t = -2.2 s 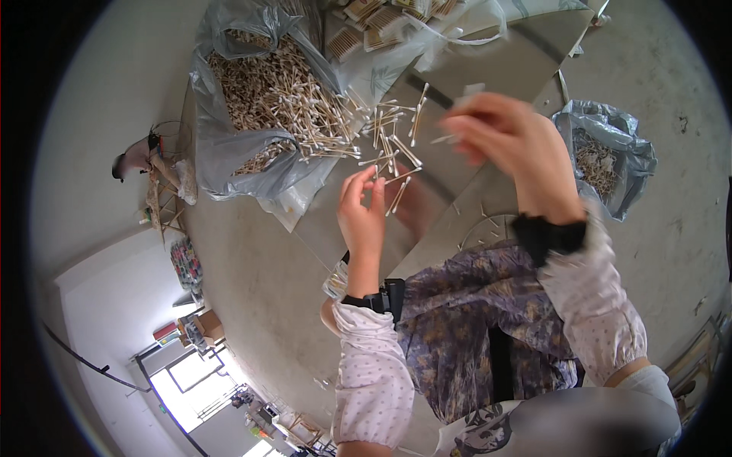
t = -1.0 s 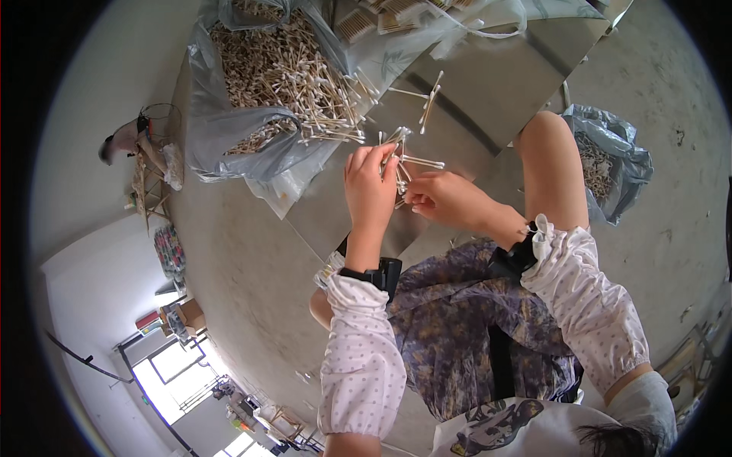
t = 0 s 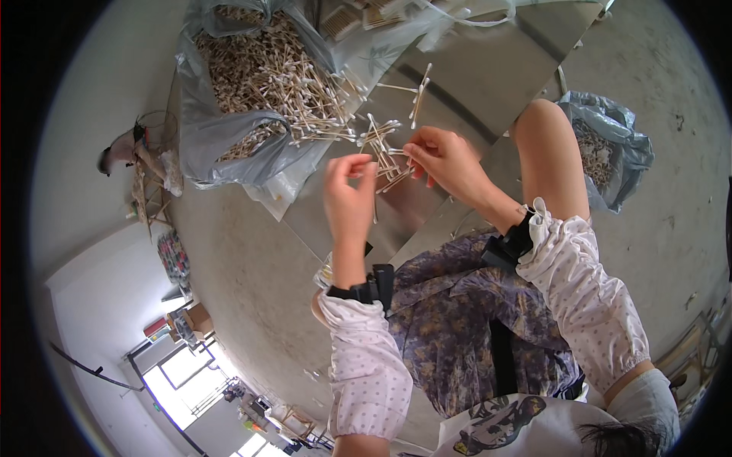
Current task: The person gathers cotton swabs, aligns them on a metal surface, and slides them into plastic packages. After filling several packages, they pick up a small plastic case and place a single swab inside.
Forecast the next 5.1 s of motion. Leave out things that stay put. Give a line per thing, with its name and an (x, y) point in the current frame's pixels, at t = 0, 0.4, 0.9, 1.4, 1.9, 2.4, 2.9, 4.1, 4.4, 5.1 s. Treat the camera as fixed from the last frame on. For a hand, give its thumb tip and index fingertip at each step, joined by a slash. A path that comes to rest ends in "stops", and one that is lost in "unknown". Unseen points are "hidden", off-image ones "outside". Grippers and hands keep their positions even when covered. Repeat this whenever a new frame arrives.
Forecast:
left hand: (372, 166)/(367, 160) (363, 149)/(357, 142) (357, 168)/(357, 167) (361, 153)/(354, 147) (346, 154)/(343, 156) (366, 182)/(365, 178) (368, 154)/(360, 155) (384, 182)/(353, 148) (373, 168)/(366, 166) (375, 166)/(371, 168)
right hand: (406, 147)/(411, 155) (411, 138)/(411, 148) (400, 147)/(402, 154) (400, 157)/(405, 162) (402, 157)/(401, 160) (401, 166)/(406, 173) (408, 169)/(409, 172) (628, 171)/(626, 156) (579, 124)/(573, 100) (422, 164)/(422, 162)

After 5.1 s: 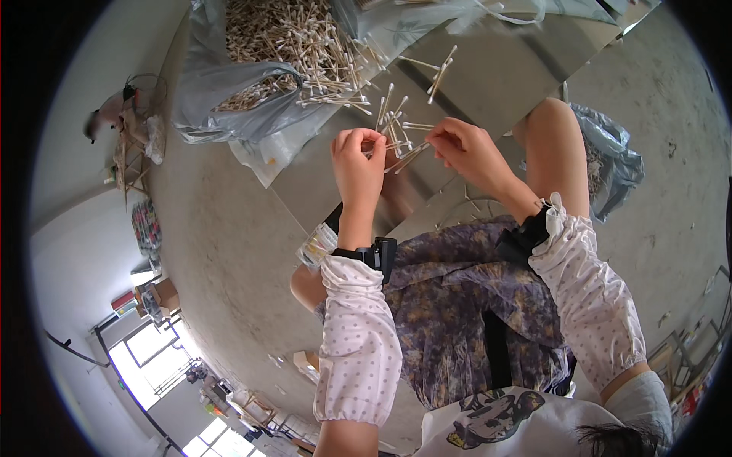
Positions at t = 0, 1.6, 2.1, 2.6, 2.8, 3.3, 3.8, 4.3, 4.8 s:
bunch of wooden cotton swabs: (397, 137) (398, 143) (393, 147) (394, 148) (402, 145) (399, 153) (401, 167) (391, 171) (398, 170)
left hand: (383, 139)/(378, 140) (399, 170)/(394, 164) (383, 164)/(365, 133) (394, 168)/(386, 157) (396, 168)/(390, 159) (392, 172)/(388, 165) (394, 180)/(391, 173) (384, 184)/(382, 183) (393, 184)/(388, 183)
right hand: (434, 141)/(433, 140) (415, 138)/(418, 151) (610, 120)/(597, 121) (530, 135)/(528, 102) (413, 140)/(424, 115) (427, 124)/(431, 110) (405, 139)/(399, 138) (444, 123)/(441, 121) (451, 77)/(424, 59)

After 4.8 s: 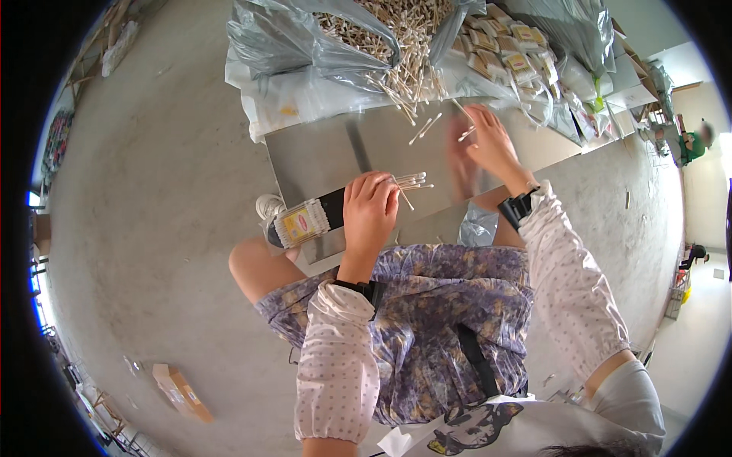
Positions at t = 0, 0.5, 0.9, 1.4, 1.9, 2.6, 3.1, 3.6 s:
bunch of wooden cotton swabs: (407, 182) (410, 183) (404, 186) (395, 183) (387, 186) (401, 173) (386, 178) (378, 179)
left hand: (393, 193)/(392, 189) (396, 195)/(402, 179) (395, 196)/(397, 182) (393, 196)/(380, 168) (386, 196)/(372, 167) (341, 191)/(339, 187) (360, 182)/(358, 174) (346, 193)/(343, 183)
right hand: (473, 133)/(464, 111) (455, 122)/(452, 115) (409, 155)/(401, 153) (392, 143)/(385, 139) (402, 190)/(395, 176) (416, 174)/(411, 162) (402, 183)/(395, 157) (400, 184)/(392, 165)

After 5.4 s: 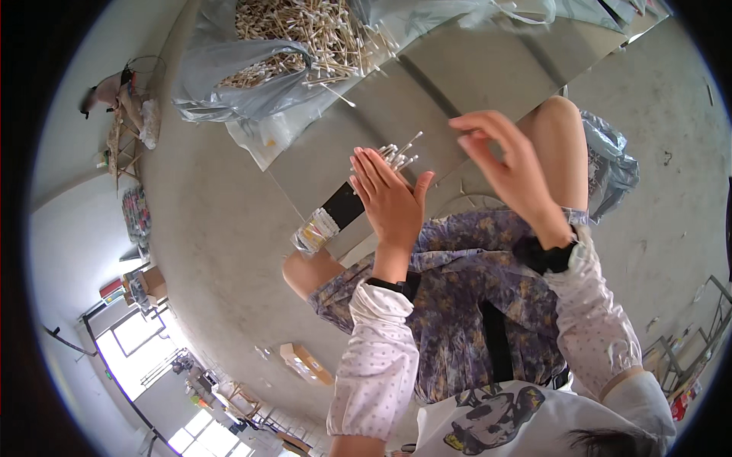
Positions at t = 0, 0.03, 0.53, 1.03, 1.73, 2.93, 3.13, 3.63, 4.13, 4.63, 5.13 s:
bunch of wooden cotton swabs: (392, 159) (394, 158) (376, 141) (374, 143) (377, 153) (371, 157) (368, 156) (365, 157) (369, 165) (368, 169) (386, 161)
left hand: (425, 168)/(363, 145) (431, 168)/(369, 145) (418, 157)/(349, 136) (401, 150)/(332, 127) (382, 156)/(321, 144) (328, 181)/(317, 165) (325, 179)/(315, 162) (316, 172)/(310, 155) (317, 174)/(318, 148) (332, 195)/(326, 167) (433, 172)/(365, 142)
right hand: (473, 138)/(468, 121) (456, 142)/(450, 127) (430, 137)/(422, 130) (431, 137)/(421, 132) (425, 112)/(415, 112) (405, 106)/(407, 88) (392, 106)/(386, 93) (381, 97)/(372, 87) (384, 108)/(366, 105) (415, 125)/(393, 111) (437, 107)/(428, 94)

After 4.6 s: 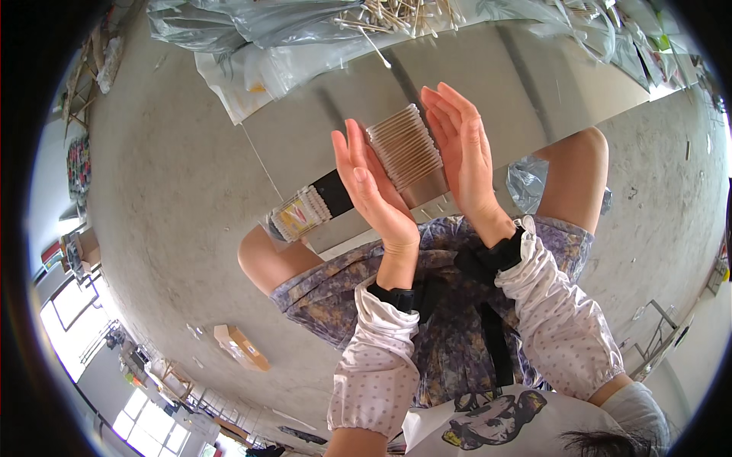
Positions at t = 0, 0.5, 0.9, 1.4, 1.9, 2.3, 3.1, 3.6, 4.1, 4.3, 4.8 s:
bunch of wooden cotton swabs: (403, 146) (409, 141) (407, 140) (402, 144) (406, 145) (406, 149) (407, 136) (406, 131) (410, 133) hidden hidden
left hand: (349, 168)/(334, 132) (453, 163)/(388, 112) (446, 162)/(387, 109) (349, 179)/(323, 152) (339, 163)/(323, 134) (336, 138)/(326, 111) (452, 165)/(387, 112) (452, 159)/(386, 109) (454, 158)/(390, 109) unknown
right hand: (474, 112)/(436, 88) (495, 101)/(478, 83) (480, 109)/(469, 91) (412, 186)/(427, 117) (468, 109)/(451, 82) (453, 87)/(424, 72) (454, 119)/(444, 122) (446, 136)/(446, 146) (451, 131)/(444, 142) (450, 130)/(444, 141) (451, 126)/(440, 135)

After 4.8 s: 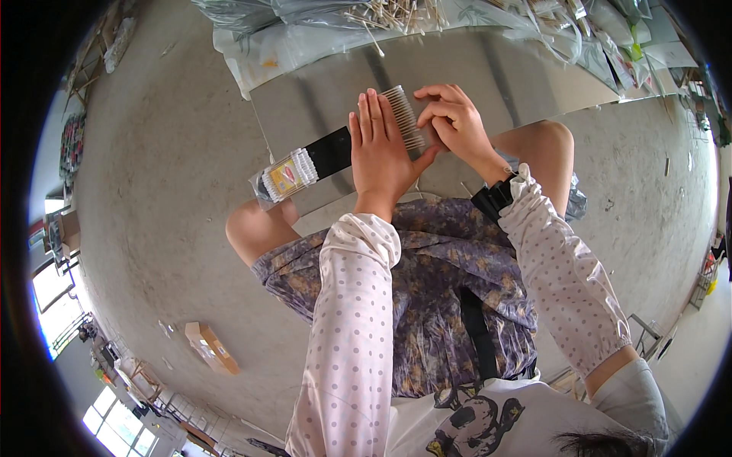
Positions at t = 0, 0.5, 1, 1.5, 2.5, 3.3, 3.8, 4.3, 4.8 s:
bunch of wooden cotton swabs: hidden hidden hidden hidden (405, 135) (379, 140) (356, 140) stops
right hand: (434, 116)/(425, 123) (435, 114)/(424, 117) (435, 113)/(421, 112) (435, 112)/(419, 108) (411, 87)/(405, 87) (383, 106)/(368, 75) (357, 111)/(339, 84) (356, 114)/(337, 88) (362, 122)/(347, 95)

